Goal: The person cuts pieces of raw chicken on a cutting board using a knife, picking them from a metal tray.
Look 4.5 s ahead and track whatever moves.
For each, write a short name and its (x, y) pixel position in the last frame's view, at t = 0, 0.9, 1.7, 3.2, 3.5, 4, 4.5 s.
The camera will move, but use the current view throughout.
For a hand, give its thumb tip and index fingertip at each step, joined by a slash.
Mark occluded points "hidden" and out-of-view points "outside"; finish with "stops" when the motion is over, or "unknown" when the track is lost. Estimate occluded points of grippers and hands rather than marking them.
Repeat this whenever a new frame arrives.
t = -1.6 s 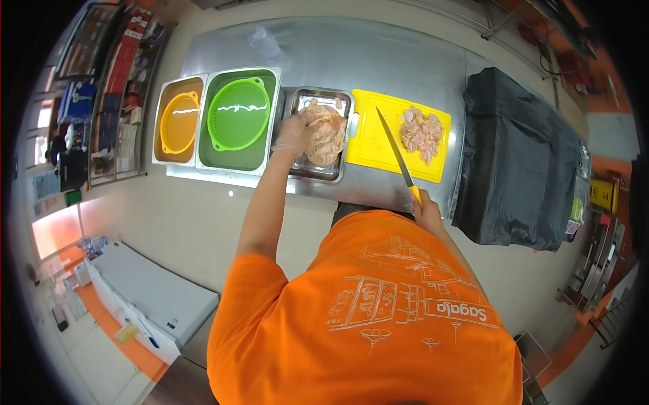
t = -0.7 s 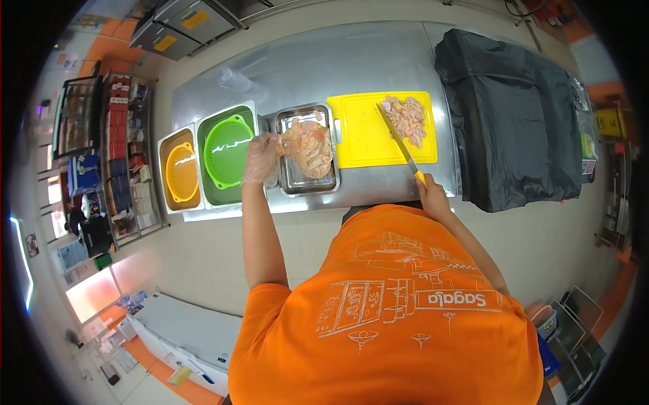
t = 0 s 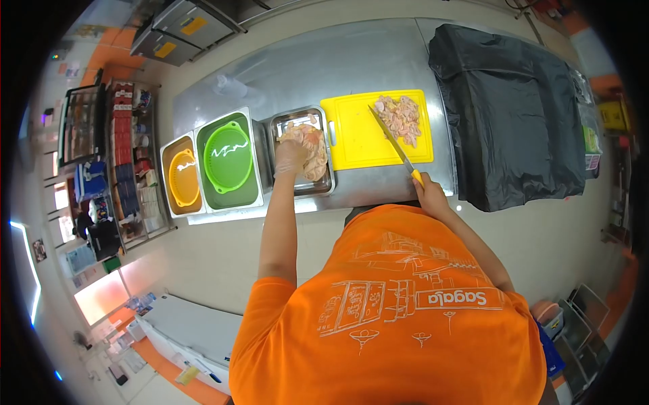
yellow-handled kitchen knife: (398, 148) hidden (401, 144) (421, 139) (427, 130) (415, 155) (449, 107)
piece of raw chicken: hidden (287, 143) (353, 120) (382, 119) (390, 116) (377, 132) (384, 127)
left hand: (306, 147)/(297, 150) (264, 141)/(265, 141) (340, 124)/(346, 125) (379, 113)/(385, 117) (377, 116)/(379, 117) (367, 132)/(360, 133) (378, 133)/(371, 134)

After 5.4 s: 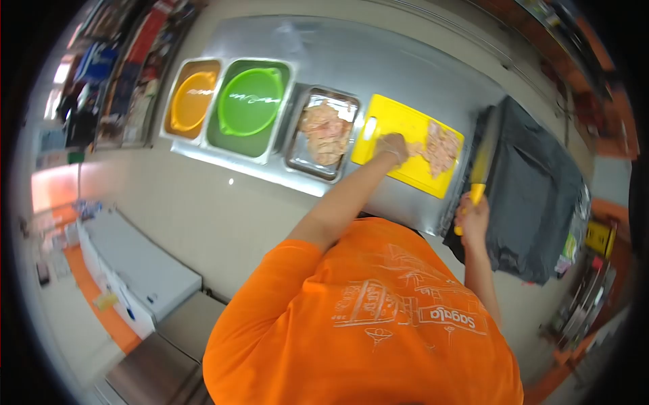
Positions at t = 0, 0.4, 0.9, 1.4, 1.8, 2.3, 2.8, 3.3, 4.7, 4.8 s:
yellow-handled kitchen knife: (483, 167) (455, 178) (446, 174) (411, 168) (413, 172) (402, 171) (413, 172) (418, 172) (417, 158) (418, 157)
piece of raw chicken: (413, 150) (413, 151) (416, 146) (404, 149) (402, 149) (400, 149) (399, 153) (395, 152) (396, 171) (398, 173)
left hand: (410, 149)/(398, 146) (416, 158)/(401, 157) (417, 153)/(405, 153) (402, 155)/(395, 160) (392, 152)/(391, 154) (390, 152)/(388, 153) (388, 156)/(386, 155) (387, 151)/(387, 149) (409, 165)/(405, 163) (410, 168)/(405, 165)
right hand: (466, 197)/(467, 196) (442, 220)/(444, 221) (441, 215)/(443, 217) (412, 211)/(417, 211) (415, 212)/(420, 213) (405, 214)/(410, 214) (412, 213)/(416, 214) (416, 213)/(420, 214) (413, 202)/(422, 197) (413, 202)/(424, 196)

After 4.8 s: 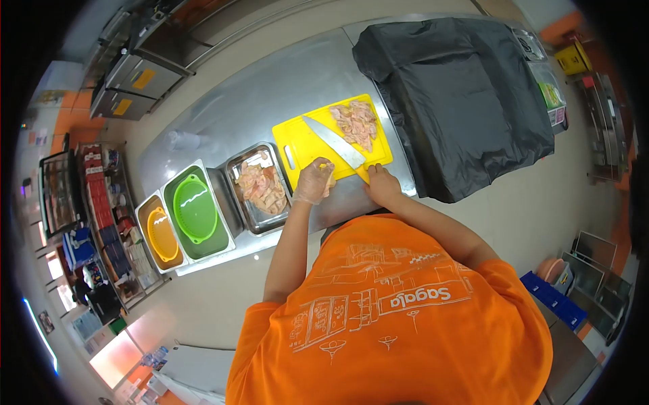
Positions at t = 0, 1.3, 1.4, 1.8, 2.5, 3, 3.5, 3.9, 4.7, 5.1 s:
yellow-handled kitchen knife: (341, 148) (322, 165) (333, 159) (357, 145) (359, 152) (348, 160) (353, 153) (339, 155) (359, 169) (364, 172)
piece of raw chicken: (329, 178) (320, 173) (321, 168) (319, 169) (322, 145) (320, 154) (325, 154) stops
left hand: (334, 166)/(331, 167) (317, 165)/(310, 161) (314, 165)/(311, 163) (315, 171)/(307, 175) (313, 151)/(316, 154) (310, 169)/(311, 173) (310, 174)/(313, 179) (307, 177)/(309, 182) (310, 151)/(302, 161) (313, 154)/(309, 159)
right hand: (366, 186)/(372, 173) (366, 197)/(373, 182) (369, 193)/(377, 182) (376, 187)/(386, 179) (383, 188)/(388, 185) (375, 191)/(380, 188) (376, 186)/(383, 183) (366, 185)/(374, 183) (383, 205)/(391, 200) (381, 209)/(389, 205)

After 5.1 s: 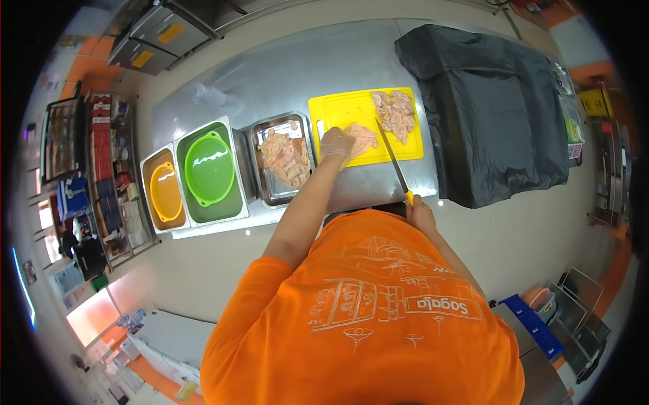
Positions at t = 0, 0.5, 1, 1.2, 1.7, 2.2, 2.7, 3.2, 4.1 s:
yellow-handled kitchen knife: (394, 162) (382, 162) (371, 159) (408, 132) (373, 153) (369, 140) (369, 151) (343, 143) (373, 146)
left hand: (347, 134)/(342, 138) (337, 136)/(332, 137) (335, 136)/(331, 137) (335, 136)/(331, 137) (339, 141)/(333, 143) (333, 140)/(331, 141) (334, 144)/(332, 143) (340, 152)/(335, 153) (330, 142)/(328, 144)
right hand: (406, 202)/(413, 199) (397, 203)/(405, 202) (398, 192)/(403, 193) (413, 172)/(419, 175) (390, 189)/(398, 188) (386, 176)/(392, 173) (387, 189)/(393, 186) (389, 156)/(393, 148) (394, 185)/(401, 184)

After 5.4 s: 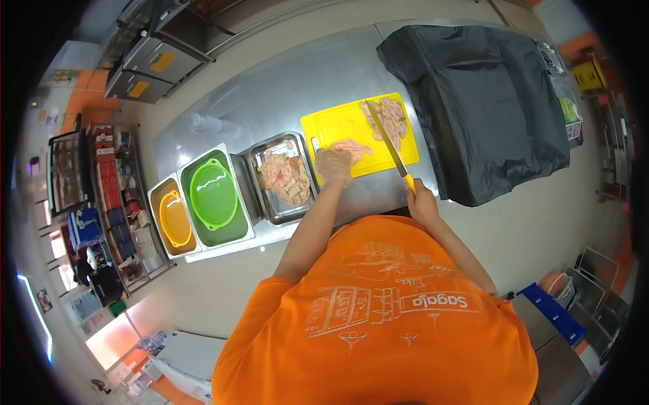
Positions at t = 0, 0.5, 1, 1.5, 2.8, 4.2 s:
yellow-handled kitchen knife: (391, 148) (398, 146) (405, 143) (385, 155) (361, 157) (367, 159)
piece of raw chicken: (351, 151) (348, 152) (355, 140) (346, 148) (336, 143) (343, 147)
left hand: (351, 157)/(339, 156) (359, 151)/(358, 151) (354, 131)/(351, 130) (332, 150)/(334, 154) (336, 154)/(327, 151) (341, 157)/(329, 151)
right hand: (407, 187)/(412, 186) (413, 184)/(418, 184) (420, 183)/(424, 183) (405, 191)/(412, 190) (387, 186)/(398, 184) (390, 187)/(402, 184)

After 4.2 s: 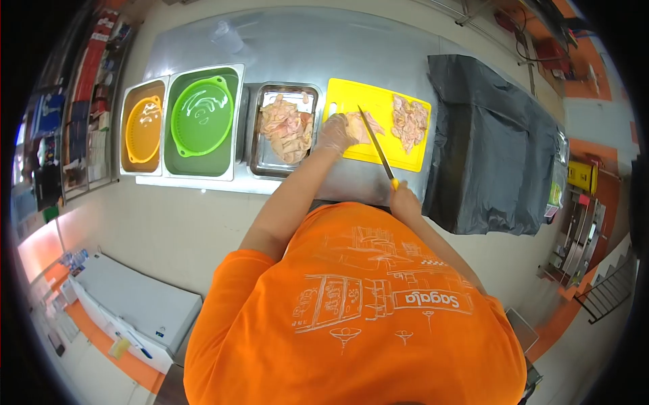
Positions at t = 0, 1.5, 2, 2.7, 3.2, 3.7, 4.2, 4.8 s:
yellow-handled kitchen knife: (378, 148) (417, 150) (418, 145) (381, 130) (400, 148) (393, 147) (382, 143) (393, 146)
left hand: (355, 134)/(345, 123) (370, 124)/(363, 116) (370, 133)/(380, 117) (369, 138)/(358, 128) (374, 122)/(372, 125) (373, 135)/(358, 130) (369, 140)/(357, 129) (377, 128)/(367, 125)
right hand: (390, 184)/(400, 187) (414, 191)/(418, 194) (416, 185)/(420, 190) (388, 169)/(396, 173) (402, 185)/(407, 190) (400, 186)/(405, 190) (393, 183)/(401, 186) (400, 182)/(406, 185)

